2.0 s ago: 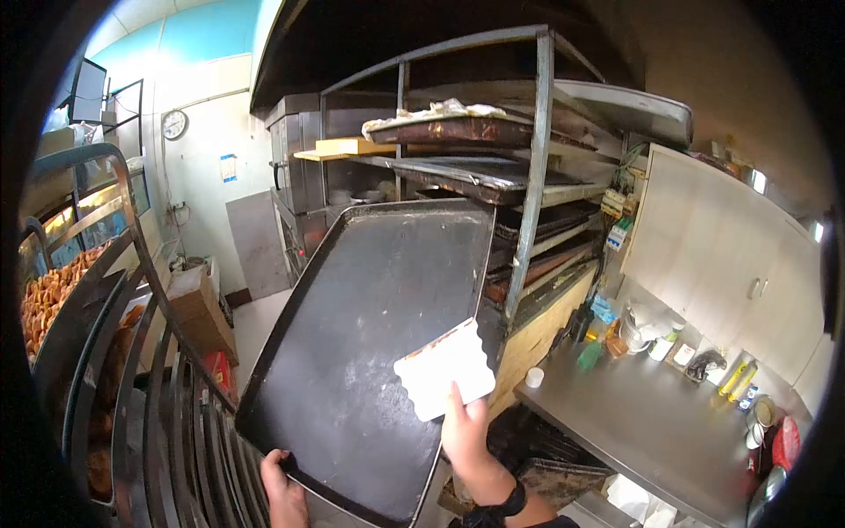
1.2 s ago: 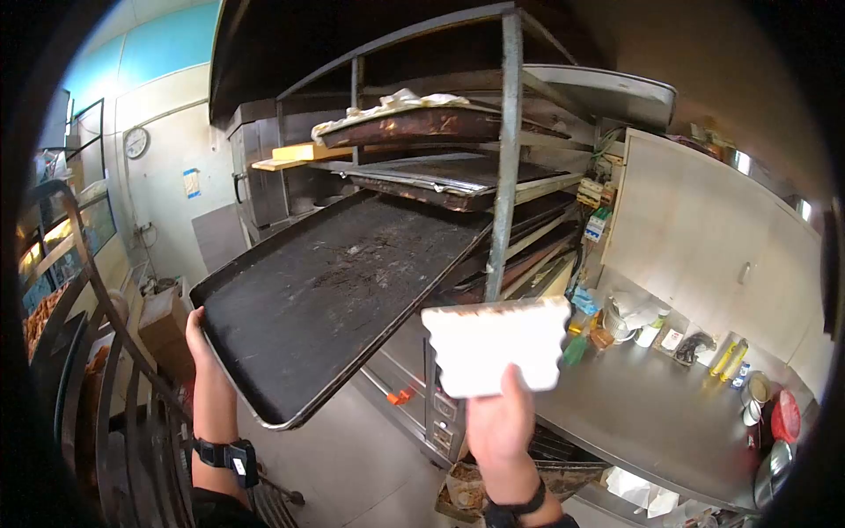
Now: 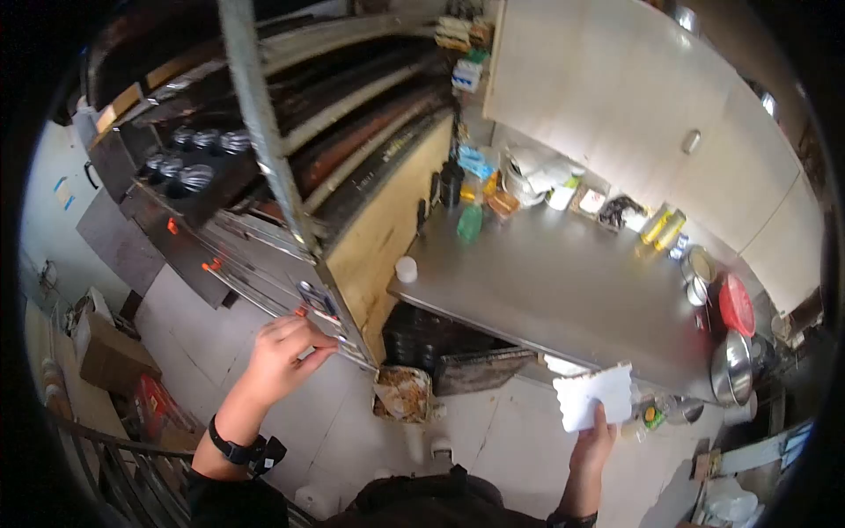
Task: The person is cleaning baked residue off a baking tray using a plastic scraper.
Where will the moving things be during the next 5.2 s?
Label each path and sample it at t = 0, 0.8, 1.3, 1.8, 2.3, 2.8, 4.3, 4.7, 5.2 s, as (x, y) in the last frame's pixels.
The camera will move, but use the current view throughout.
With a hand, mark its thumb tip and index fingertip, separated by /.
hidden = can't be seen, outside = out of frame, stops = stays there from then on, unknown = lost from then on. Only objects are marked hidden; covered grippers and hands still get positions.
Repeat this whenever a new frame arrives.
white plastic scraper: (594, 397) hidden hidden hidden hidden outside (644, 384) (644, 379) (643, 369)
black baking tray with round residue patches: (483, 371) (488, 361) (510, 383) (574, 460) (676, 498) (691, 415) (670, 315) (667, 304) (667, 304)
left hand: (328, 347)/(324, 346) (465, 375)/(462, 355) (475, 389)/(480, 384) (550, 455)/(556, 450) (657, 460)/(663, 462) (654, 413)/(660, 413) (619, 343)/(620, 322) (623, 351)/(622, 326) (626, 354)/(621, 331)
right hand: (602, 406)/(602, 393) (567, 486)/(567, 487) outside outside outside outside (643, 390)/(643, 380) (643, 384)/(643, 374) (642, 374)/(644, 364)

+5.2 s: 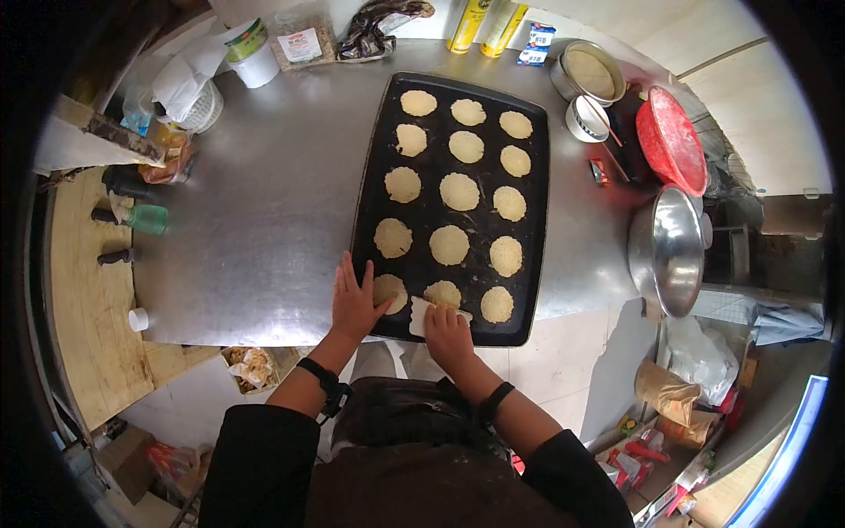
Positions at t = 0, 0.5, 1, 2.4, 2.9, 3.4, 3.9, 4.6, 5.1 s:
white plastic scraper: (436, 318) (445, 276) (442, 290) (439, 229) (446, 271) (446, 239) (445, 256) (455, 317) (638, 225)
right hand: (433, 327)/(436, 308) (443, 288)/(445, 272) (440, 306)/(440, 288) (439, 236)/(443, 229) (451, 274)/(451, 262) (450, 251)/(451, 242) (448, 260)/(450, 257) (469, 325)/(467, 309) (639, 224)/(641, 212)

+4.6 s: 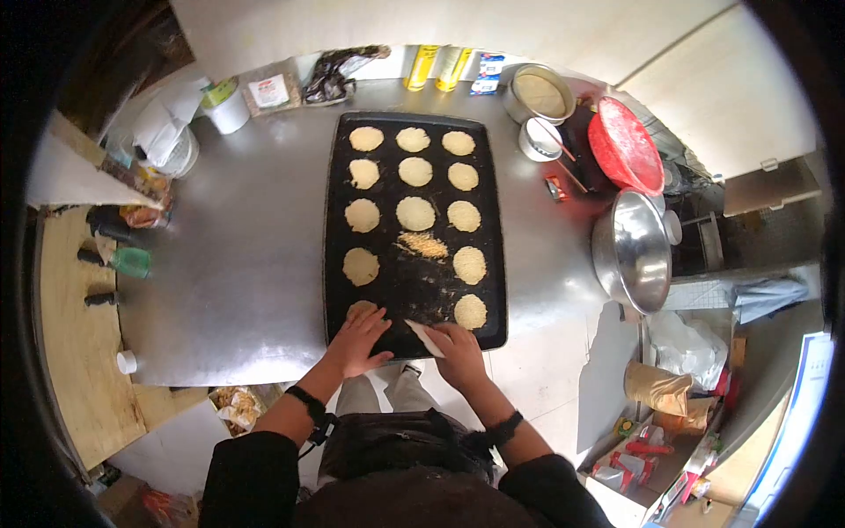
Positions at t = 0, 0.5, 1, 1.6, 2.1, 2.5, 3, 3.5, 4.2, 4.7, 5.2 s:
white plastic scraper: (425, 338) (590, 229) (522, 292) (511, 343) (504, 365) (595, 309) (553, 248) (562, 315) (579, 351) (531, 358) (585, 387)
left hand: (390, 352)/(387, 316) (373, 103)/(377, 92) (380, 243)/(400, 226) (327, 340)/(327, 329) (326, 333)/(324, 322) (355, 187)/(364, 161) (406, 177)/(481, 148) (357, 244)/(502, 183) unknown
right hand: (439, 344)/(435, 329) (590, 228)/(592, 217) (531, 296)/(525, 281) (518, 349)/(517, 334) (517, 368)/(514, 355) (592, 316)/(593, 303) (567, 266)/(568, 239) (592, 337)/(586, 295) (611, 380)/(607, 326) (539, 357)/(536, 335) (610, 392)/(612, 354)

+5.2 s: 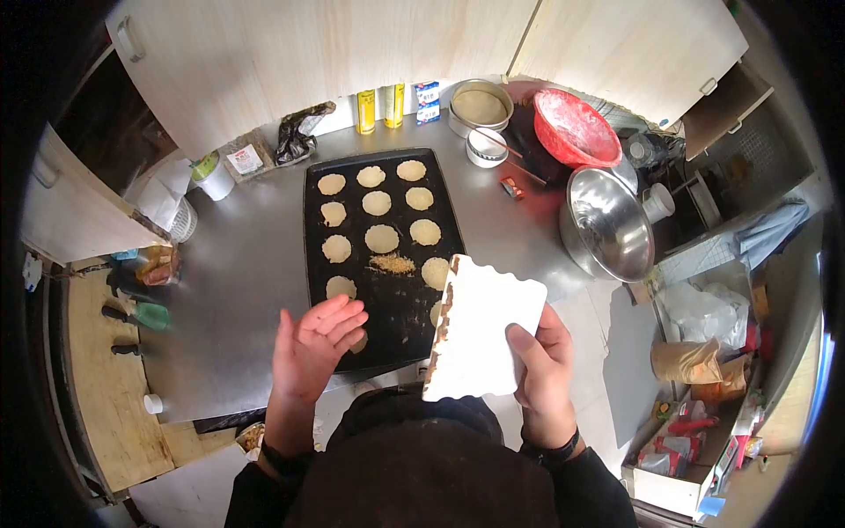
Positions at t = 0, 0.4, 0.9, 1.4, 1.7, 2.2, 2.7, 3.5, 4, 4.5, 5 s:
white plastic scraper: (485, 327) (483, 337) (471, 330) (544, 311) (538, 322) (501, 349) (366, 395) (360, 396) (427, 362) (409, 378) (407, 386)
left hand: (279, 310)/(343, 298) (269, 291)/(364, 262) unknown
right hand: (513, 328)/(507, 293) (514, 348)/(515, 302) (503, 339)/(507, 295) (568, 319)/(577, 287) (563, 326)/(570, 296) (524, 350)/(525, 319) (381, 382)/(379, 357) (373, 384)/(371, 361) (441, 350)/(440, 333) (418, 368)/(418, 361) (413, 378)/(414, 374)

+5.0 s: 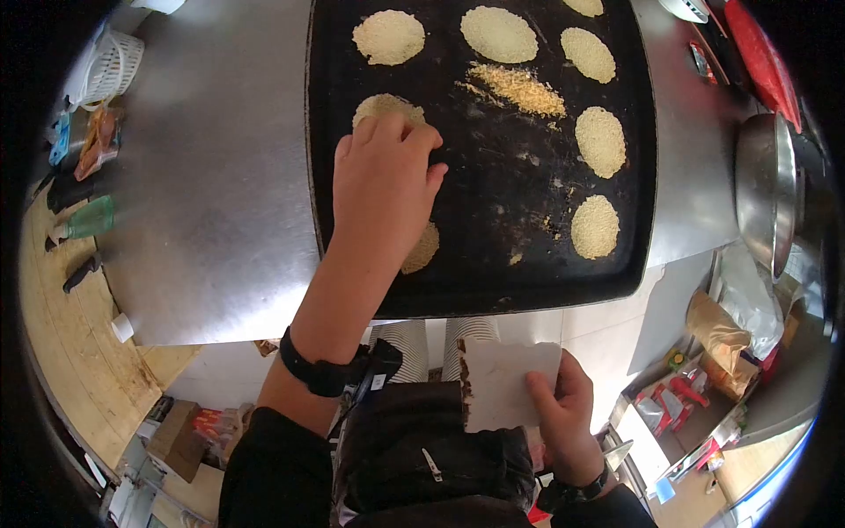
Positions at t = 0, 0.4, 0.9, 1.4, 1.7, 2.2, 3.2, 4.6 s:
white plastic scraper: (510, 384) (528, 384) (551, 382) (670, 473) (723, 510) (716, 527) outside hidden
left hand: (434, 168)/(429, 146) (445, 155)/(444, 147) (458, 170)/(454, 166) unknown
right hand: (528, 376)/(526, 356) (548, 375)/(547, 355) (571, 375)/(567, 354) (694, 465)/(702, 430) (741, 507)/(755, 477) unknown

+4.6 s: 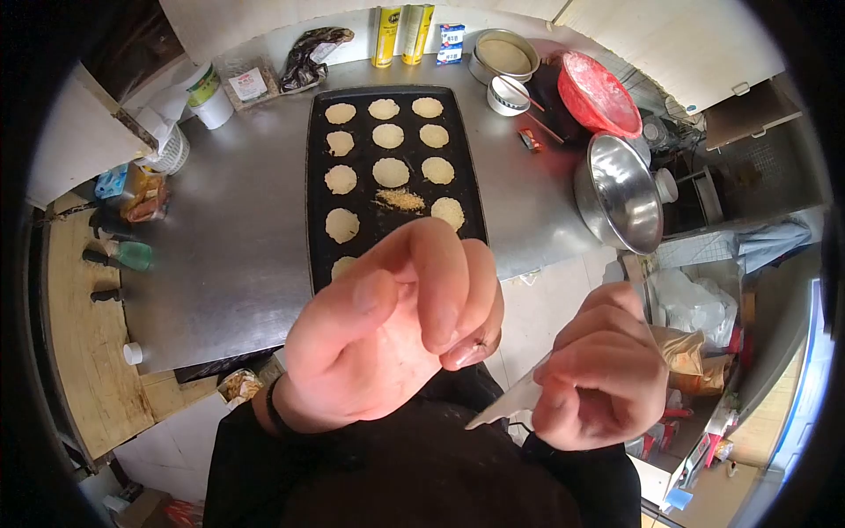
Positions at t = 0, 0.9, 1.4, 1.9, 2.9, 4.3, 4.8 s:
white plastic scraper: (518, 396) (474, 388) (532, 390) (566, 357) (578, 333) (520, 339) (526, 344)
left hand: (370, 259)/(407, 334) (388, 264)/(415, 335) (283, 235)/(297, 268) (284, 250)/(299, 271) (305, 254)/(340, 261) (340, 348)/(524, 314) (341, 347)/(540, 308)
right hand: (520, 375)/(562, 346) (484, 356)/(518, 342) (550, 337)/(581, 304) (649, 311)/(644, 282) (657, 267)/(650, 255) (589, 279)/(568, 268) (600, 286)/(576, 273)

